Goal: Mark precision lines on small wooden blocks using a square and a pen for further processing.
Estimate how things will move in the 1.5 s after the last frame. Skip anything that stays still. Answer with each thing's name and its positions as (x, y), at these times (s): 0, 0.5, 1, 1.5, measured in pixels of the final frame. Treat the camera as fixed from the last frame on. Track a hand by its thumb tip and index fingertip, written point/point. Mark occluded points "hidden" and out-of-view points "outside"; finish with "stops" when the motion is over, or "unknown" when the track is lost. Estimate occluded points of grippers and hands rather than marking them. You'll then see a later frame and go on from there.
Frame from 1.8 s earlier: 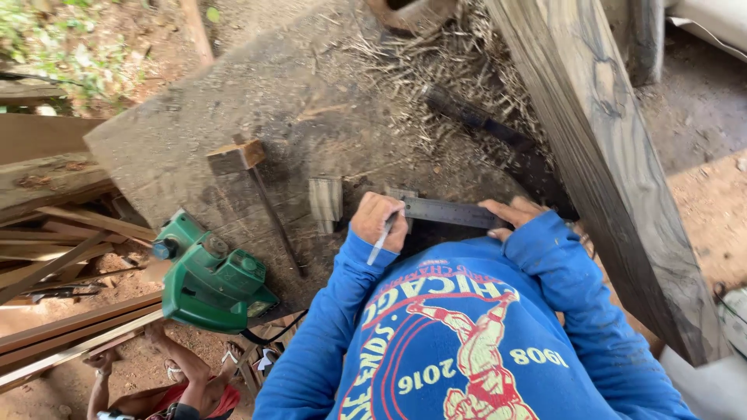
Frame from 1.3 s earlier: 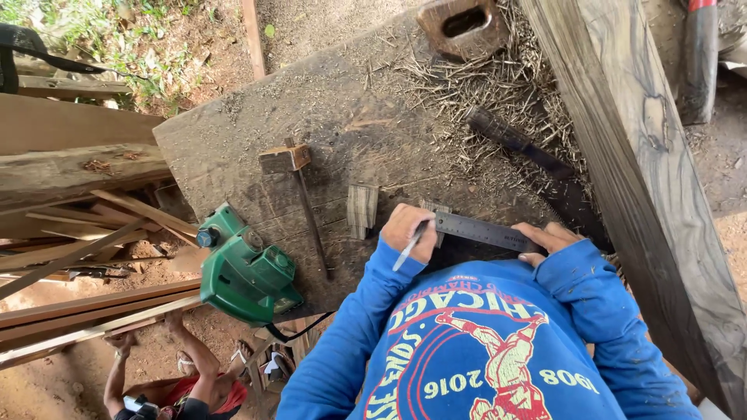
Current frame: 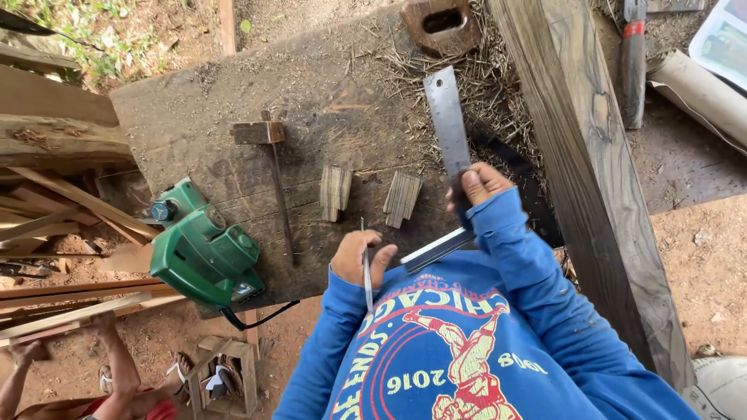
metal try square: (454, 152) (441, 201) (474, 177) (452, 203)
white pen: (366, 268) (359, 256) (365, 279) (352, 274)
left hand: (394, 251)/(377, 241) (376, 235)/(366, 231) (385, 256)/(376, 255) (378, 254)/(372, 251)
right hand: (469, 172)/(460, 181) (463, 207)/(471, 212) (490, 203)/(483, 211) (474, 215)/(474, 218)

